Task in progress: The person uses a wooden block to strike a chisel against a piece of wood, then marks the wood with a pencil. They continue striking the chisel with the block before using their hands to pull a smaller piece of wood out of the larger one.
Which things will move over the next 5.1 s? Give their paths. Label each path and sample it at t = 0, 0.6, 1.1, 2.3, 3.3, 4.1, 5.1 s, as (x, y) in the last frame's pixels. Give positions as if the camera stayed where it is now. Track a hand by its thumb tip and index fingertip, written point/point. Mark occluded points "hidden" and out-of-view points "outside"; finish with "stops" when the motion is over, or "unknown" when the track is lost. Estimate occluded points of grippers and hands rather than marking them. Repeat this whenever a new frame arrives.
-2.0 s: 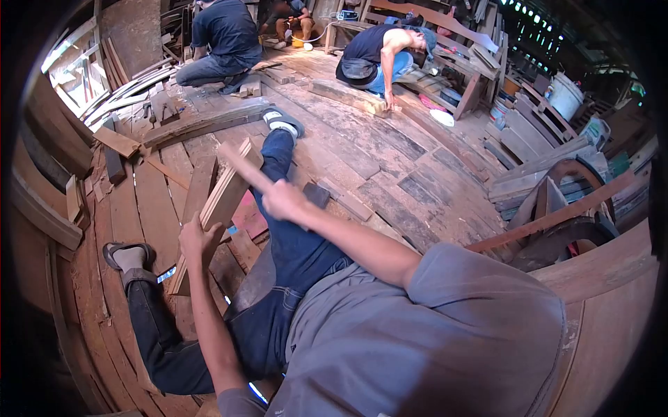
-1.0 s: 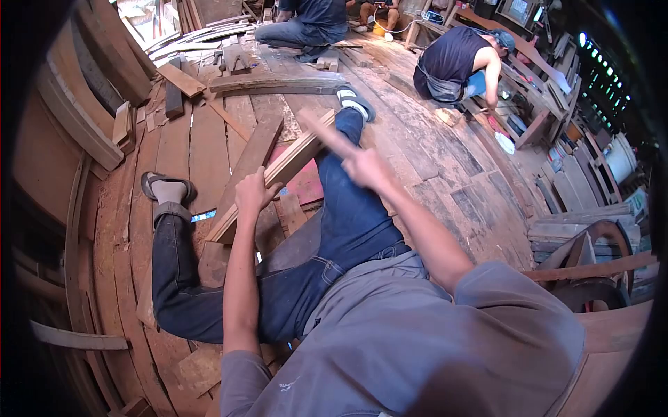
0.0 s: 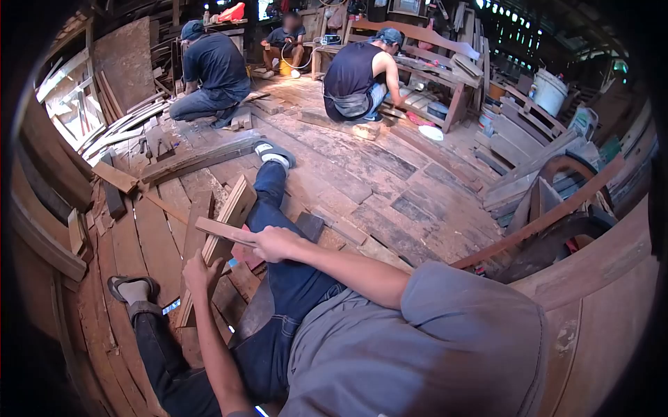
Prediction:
long narrow wooden sanding stick: (242, 237) (264, 194) (247, 233) (251, 225) (297, 178) (264, 214) (244, 212)
light wooden board with a knot hole: (217, 245) (216, 248) (216, 244) (214, 252) (210, 246) (209, 250) (199, 270)
left hand: (221, 260)/(201, 257) (220, 259)/(201, 257) (221, 259)/(202, 258) (222, 260)/(204, 259) (214, 284)/(183, 259) (214, 285)/(182, 252) (206, 300)/(177, 271)
right hand: (262, 247)/(240, 233) (269, 209)/(261, 193) (264, 249)/(246, 238) (267, 237)/(250, 223) (291, 184)/(293, 183) (277, 227)/(271, 211) (247, 222)/(244, 203)

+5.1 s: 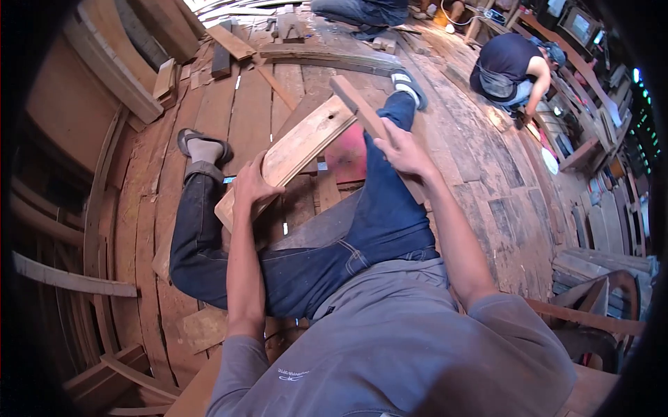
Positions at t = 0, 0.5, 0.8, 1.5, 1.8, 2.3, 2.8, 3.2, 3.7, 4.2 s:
long narrow wooden sanding stick: (376, 128) (303, 165) (299, 169) (308, 156) (290, 117) (311, 153) (311, 149) (314, 145) (311, 141) (305, 138)
light wooden board with a knot hole: (287, 158) (263, 175) (266, 179) (267, 179) (263, 181) (266, 181) (266, 181) (269, 178) stops
left hand: (281, 191)/(265, 150) (270, 195)/(244, 170) (275, 194)/(244, 172) (278, 196)/(245, 172) (272, 179)/(244, 167) (300, 141)/(292, 148) (302, 134)/(293, 140) (284, 127)/(269, 122) (278, 124)/(269, 125) (273, 126)/(268, 127)
right hand: (375, 139)/(379, 120) (299, 171)/(297, 147) (292, 170)/(297, 146) (304, 161)/(304, 138) (286, 122)/(298, 114) (309, 156)/(313, 144) (317, 158)/(326, 154) (323, 165)/(319, 141) (320, 158)/(314, 137) (315, 155)/(308, 135)

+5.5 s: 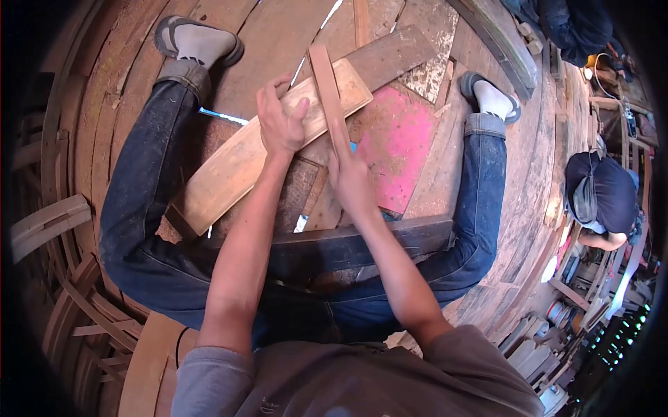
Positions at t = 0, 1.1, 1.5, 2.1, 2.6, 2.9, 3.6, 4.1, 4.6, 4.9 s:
long narrow wooden sanding stick: (336, 120) (360, 146) (361, 144) (360, 112) (370, 131) (130, 154) (98, 215) (79, 223) (100, 226) (39, 227)
light wooden board with a knot hole: (271, 141) (275, 137) (274, 137) (276, 137) (231, 176) stops
left hand: (309, 98)/(287, 79) (315, 94)/(288, 73) (314, 100)/(288, 76) (316, 100)/(292, 78) (200, 127)/(179, 101) (144, 286)/(136, 288) (153, 267)/(140, 273) (155, 266)/(136, 274) (156, 266)/(137, 273) (160, 261)/(143, 266)
right hand: (335, 159)/(338, 124) (353, 179)/(369, 147) (352, 184)/(368, 151) (349, 153)/(362, 118) (363, 156)/(384, 124) (196, 137)/(212, 132) (102, 223)/(108, 218) (90, 208)/(96, 211) (96, 211)/(103, 208) (53, 259)/(51, 220)

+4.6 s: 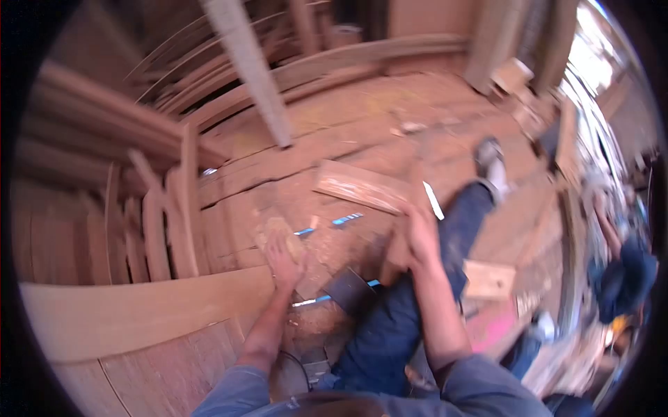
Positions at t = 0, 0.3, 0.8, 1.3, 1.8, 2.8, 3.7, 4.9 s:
long narrow wooden sanding stick: (407, 221) (512, 230) (481, 300) (476, 301) stops
left hand: (306, 252)/(280, 233) (299, 248)/(280, 232) (322, 181)/(312, 172) (578, 335)/(585, 323) outside (501, 396)/(512, 392) outside (484, 273)/(492, 253)
right hand: (405, 205)/(398, 206) (498, 248)/(498, 229) (470, 309)/(479, 304) outside outside outside outside (473, 304)/(497, 289)

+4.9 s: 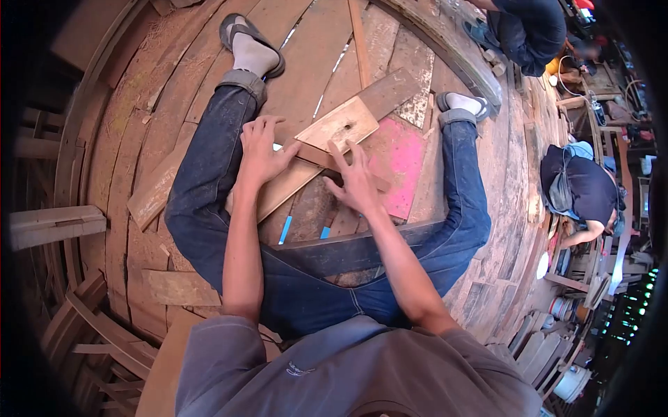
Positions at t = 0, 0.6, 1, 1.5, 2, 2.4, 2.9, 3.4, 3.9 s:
long narrow wooden sanding stick: (336, 165) (363, 151) (371, 148) (358, 167) (339, 180) (341, 177) (336, 186) (346, 178) (352, 166)
left hand: (295, 144)/(283, 119) (286, 143)/(274, 126) (287, 141)/(274, 128) (287, 135)/(273, 125) stops
right hand: (328, 177)/(333, 142) (342, 133)/(349, 112) (354, 129)/(362, 106) (337, 146)/(349, 122) (323, 157)/(335, 133) (327, 151)/(338, 129) (322, 163)/(333, 140) (335, 153)/(347, 130) (340, 135)/(354, 117)

